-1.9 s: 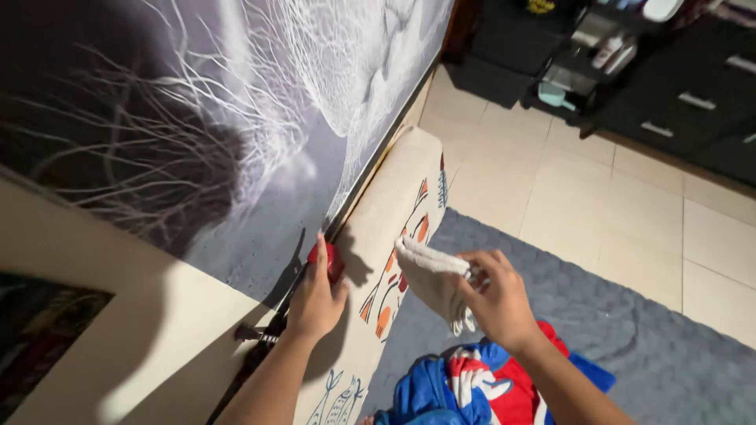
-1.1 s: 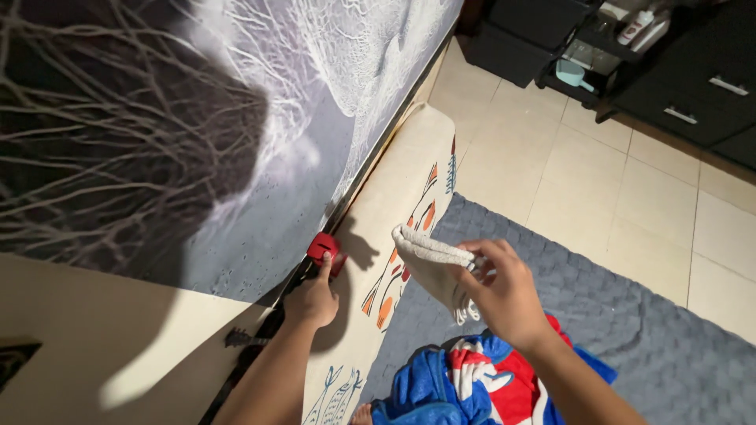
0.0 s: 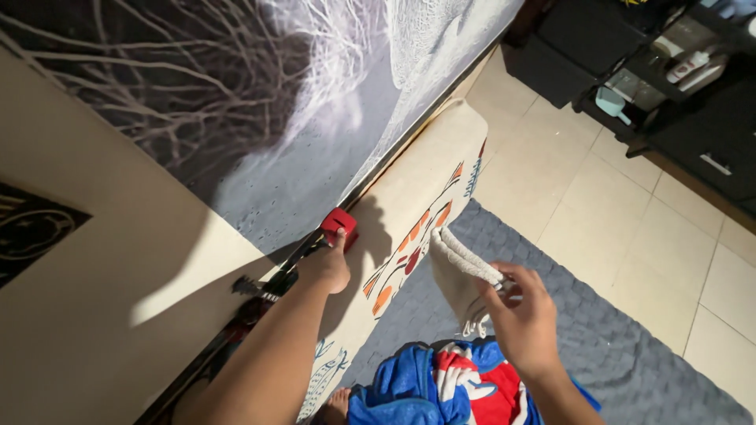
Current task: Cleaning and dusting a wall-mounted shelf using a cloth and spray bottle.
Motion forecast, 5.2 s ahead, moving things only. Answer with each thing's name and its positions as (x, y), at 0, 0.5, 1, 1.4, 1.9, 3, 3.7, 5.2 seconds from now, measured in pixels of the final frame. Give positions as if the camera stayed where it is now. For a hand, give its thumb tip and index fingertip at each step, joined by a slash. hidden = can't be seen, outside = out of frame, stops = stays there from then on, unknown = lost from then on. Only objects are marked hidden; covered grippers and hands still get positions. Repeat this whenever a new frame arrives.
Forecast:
folded white cloth: (463, 277) (467, 277) (458, 279) (456, 277) (422, 271) (391, 283) (460, 281) outside
left hand: (341, 269)/(338, 227) (344, 259)/(338, 222) (334, 281)/(327, 242) (347, 288)/(332, 250) (312, 302)/(289, 252) (270, 337)/(244, 298) (407, 286)/(383, 214) unknown
right hand: (480, 281)/(491, 266) (492, 281)/(505, 267) (489, 282)/(500, 266) (481, 283)/(490, 266) (446, 273)/(456, 254) (413, 281)/(423, 259) (520, 270)/(505, 226) outside

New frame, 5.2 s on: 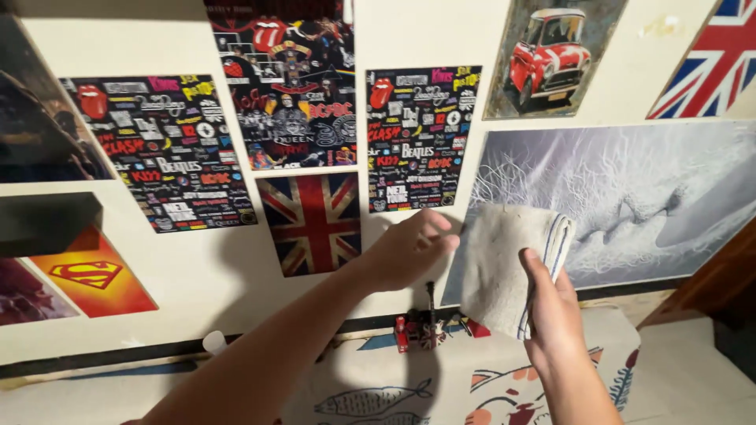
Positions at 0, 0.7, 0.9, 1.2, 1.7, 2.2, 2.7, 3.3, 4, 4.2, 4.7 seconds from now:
folded white cloth: (510, 267) (385, 239) (301, 225) (110, 189) outside outside outside outside outside outside outside
left hand: (453, 242)/(445, 229) (257, 185)/(264, 178) (168, 171)/(183, 161) outside outside outside outside outside outside outside outside
right hand: (530, 254)/(520, 244) (401, 223)/(403, 223) (306, 206)/(318, 200) (97, 182)/(131, 169) outside outside outside outside outside outside outside

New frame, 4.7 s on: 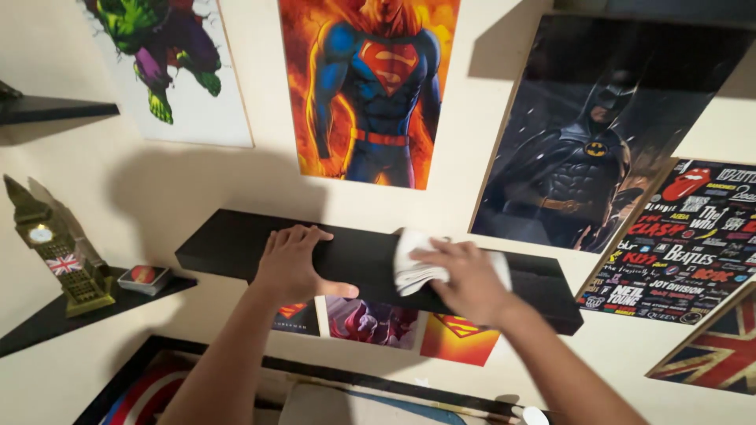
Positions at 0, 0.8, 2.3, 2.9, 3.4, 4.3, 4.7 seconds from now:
folded white cloth: (439, 266) (493, 268) (507, 293) (519, 276) (519, 278) (418, 284) (463, 269)
right hand: (435, 286)/(410, 253) (490, 288)/(473, 258) (525, 315)/(490, 271) (532, 294)/(498, 260) (528, 289)/(525, 282) (435, 308)/(405, 271) (474, 287)/(455, 259)

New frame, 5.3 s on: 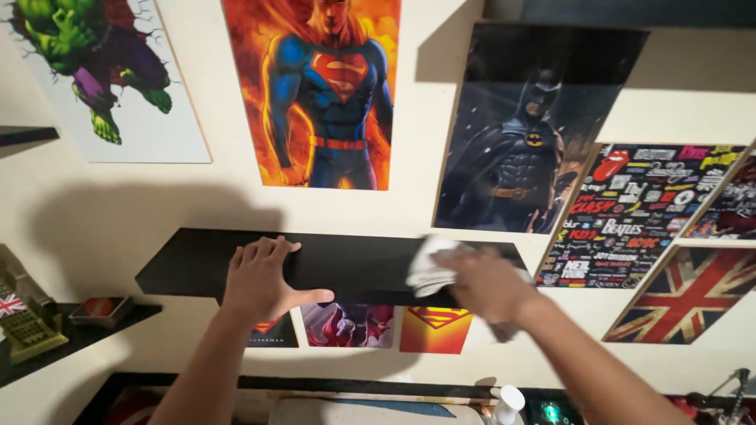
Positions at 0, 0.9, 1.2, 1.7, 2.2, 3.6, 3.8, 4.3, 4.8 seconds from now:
folded white cloth: (446, 272) (646, 313) (673, 370) (701, 409) outside outside stops
clear spray bottle with white top: (507, 406) (507, 406) (507, 406) (519, 399) (506, 407) (480, 391) (489, 392) (598, 389) (674, 324)
left hand: (328, 301)/(293, 244) (572, 351)/(554, 337) (585, 390)/(574, 377) (544, 409)/(543, 383) (522, 408)/(538, 388) (505, 384)/(502, 357) (518, 385)/(513, 358) (645, 380)/(636, 350) outside/(739, 279)
right hand: (458, 290)/(433, 256) (663, 303)/(643, 292) (686, 363)/(662, 363) (708, 410)/(693, 405) outside outside outside (645, 376)/(614, 353) (674, 354)/(698, 309)

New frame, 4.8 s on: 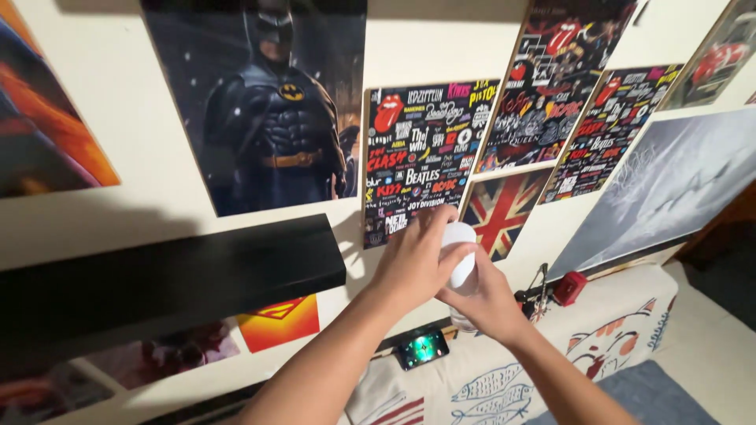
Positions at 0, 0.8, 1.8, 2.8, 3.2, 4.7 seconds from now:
clear spray bottle with white top: (459, 257) (400, 195) (358, 184) (198, 202) (117, 200) outside
left hand: (472, 248)/(455, 218) (312, 267)/(284, 223) (206, 355)/(177, 269) (13, 408)/outside outside outside
right hand: (436, 290)/(451, 246) (368, 218)/(406, 194) (312, 212)/(325, 161) (146, 241)/(145, 179) (37, 244)/(51, 173) outside

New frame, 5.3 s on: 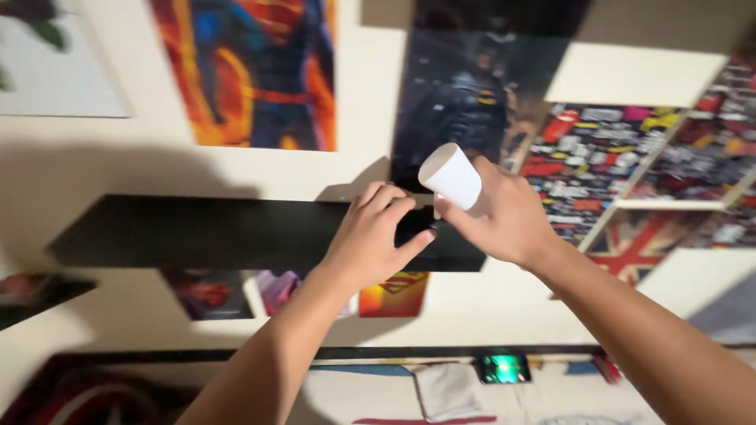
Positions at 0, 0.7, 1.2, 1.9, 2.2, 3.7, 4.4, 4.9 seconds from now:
clear spray bottle with white top: (467, 192) (621, 277) (646, 312) (596, 332) (582, 336) (570, 339) stops
left hand: (430, 235)/(413, 205) (613, 260)/(596, 240) (640, 293)/(630, 275) (596, 323)/(595, 311) (580, 329)/(579, 318) (484, 329)/(485, 334) (458, 370)/(442, 353) (458, 379)/(450, 360)
right hand: (441, 204)/(461, 175) (646, 260)/(634, 230) (661, 297)/(661, 278) (610, 328)/(613, 315) (594, 333)/(597, 321) (561, 340)/(545, 340) (489, 361)/(487, 362) (477, 376)/(481, 375)

